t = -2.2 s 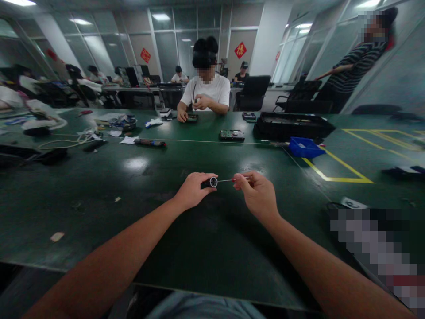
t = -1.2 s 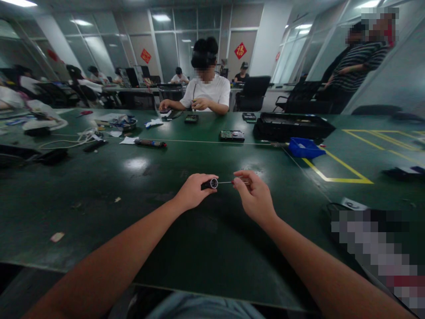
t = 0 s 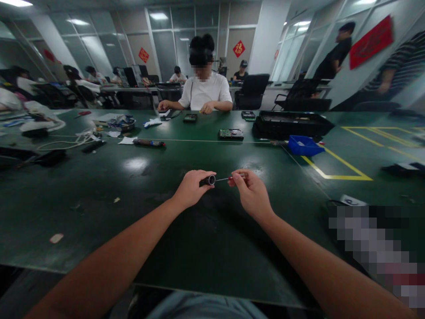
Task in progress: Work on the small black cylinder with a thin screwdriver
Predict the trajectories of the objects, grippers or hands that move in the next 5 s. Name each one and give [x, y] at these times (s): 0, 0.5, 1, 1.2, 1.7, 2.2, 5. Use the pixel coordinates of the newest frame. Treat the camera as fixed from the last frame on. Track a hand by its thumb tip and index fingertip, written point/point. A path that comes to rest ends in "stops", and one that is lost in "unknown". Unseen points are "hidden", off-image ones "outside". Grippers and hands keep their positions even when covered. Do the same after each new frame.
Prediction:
small black cylinder with silver rim: [208, 181] [207, 182] [206, 178] [202, 174] [210, 184] [205, 180] hidden
left hand: [214, 186]/[217, 175] [213, 188]/[215, 176] [212, 184]/[212, 173] [209, 175]/[207, 166] [216, 186]/[218, 181] [212, 181]/[212, 183] [63, 169]/[60, 162]
right hand: [234, 174]/[232, 175] [241, 172]/[237, 173] [243, 171]/[239, 175] [244, 170]/[240, 174] [245, 170]/[241, 173] [242, 172]/[239, 175] [237, 174]/[234, 178]

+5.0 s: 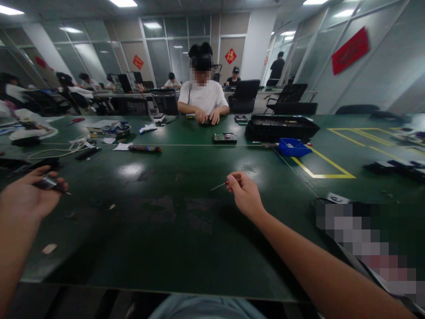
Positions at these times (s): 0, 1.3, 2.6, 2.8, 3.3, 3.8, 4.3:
small black cylinder with silver rim: [48, 183] [200, 187] stops
left hand: [56, 177]/[54, 170] [200, 191]/[206, 182] [204, 191]/[209, 180] stops
right hand: [230, 176]/[227, 180] [226, 179]/[224, 181] [222, 180]/[231, 191] [221, 183]/[227, 189] [226, 179]/[224, 179] [235, 170]/[232, 176] [229, 174]/[227, 177]

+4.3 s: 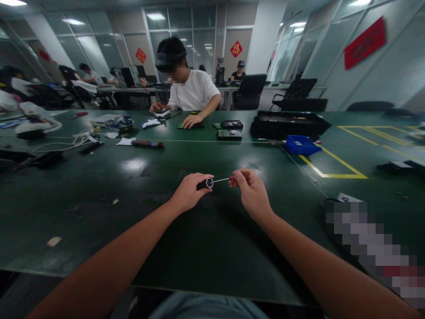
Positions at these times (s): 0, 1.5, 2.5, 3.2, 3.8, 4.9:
small black cylinder with silver rim: [206, 184] [204, 182] [206, 184] [203, 181] [185, 170] hidden
left hand: [211, 189]/[214, 177] [208, 187]/[212, 175] [210, 189]/[213, 178] [210, 182]/[211, 181] [193, 173]/[193, 170] unknown
right hand: [236, 172]/[234, 174] [241, 169]/[238, 173] [237, 173]/[235, 176] [246, 171]/[242, 172] [243, 172]/[239, 173] [237, 174]/[234, 176]

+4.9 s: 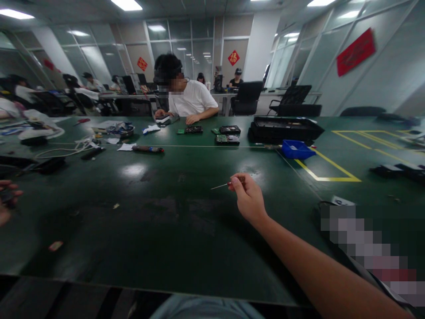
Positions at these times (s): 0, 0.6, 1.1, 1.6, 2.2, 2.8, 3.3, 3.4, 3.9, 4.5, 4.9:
small black cylinder with silver rim: hidden hidden [83, 177] [185, 174] [199, 183] [201, 185] stops
right hand: [233, 178]/[231, 180] [233, 178]/[230, 180] [233, 178]/[231, 180] [234, 177]/[232, 179] [231, 179]/[229, 179] [228, 180]/[231, 184] [231, 179]/[230, 178] [230, 179]/[229, 178] [226, 182]/[234, 192] [230, 181]/[225, 182] [231, 177]/[230, 177]

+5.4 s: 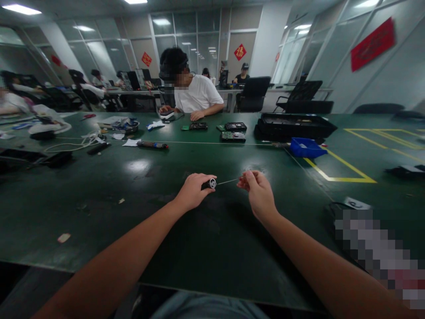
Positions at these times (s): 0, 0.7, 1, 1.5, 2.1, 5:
small black cylinder with silver rim: [209, 184] [210, 188] [209, 186] [205, 179] [217, 189] hidden
left hand: [214, 190]/[217, 179] [214, 194]/[218, 182] [213, 192]/[217, 182] [216, 180]/[213, 179] [223, 193]/[219, 190] [51, 177]/[46, 172]
right hand: [247, 171]/[243, 174] [238, 176]/[237, 178] [239, 176]/[238, 179] [245, 173]/[243, 174] [247, 172]/[244, 174] [241, 174]/[238, 178]

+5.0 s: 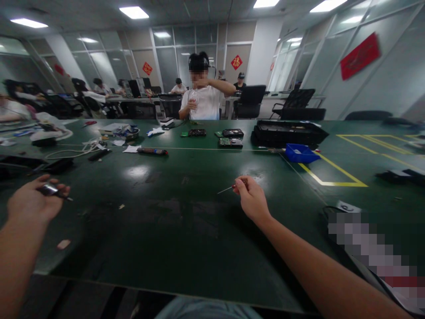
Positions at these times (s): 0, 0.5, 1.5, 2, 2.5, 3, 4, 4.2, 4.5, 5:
small black cylinder with silver rim: [51, 191] [154, 172] [208, 193] stops
left hand: [53, 184]/[49, 179] [155, 168]/[157, 158] [211, 197]/[217, 189] [212, 194]/[216, 184] stops
right hand: [237, 180]/[235, 183] [238, 180]/[235, 183] [236, 183]/[232, 182] [238, 181]/[235, 181] [238, 180]/[235, 181] [232, 183]/[242, 199] [230, 188]/[226, 183] [235, 184]/[229, 183] [237, 179]/[234, 181] [240, 177]/[236, 180]

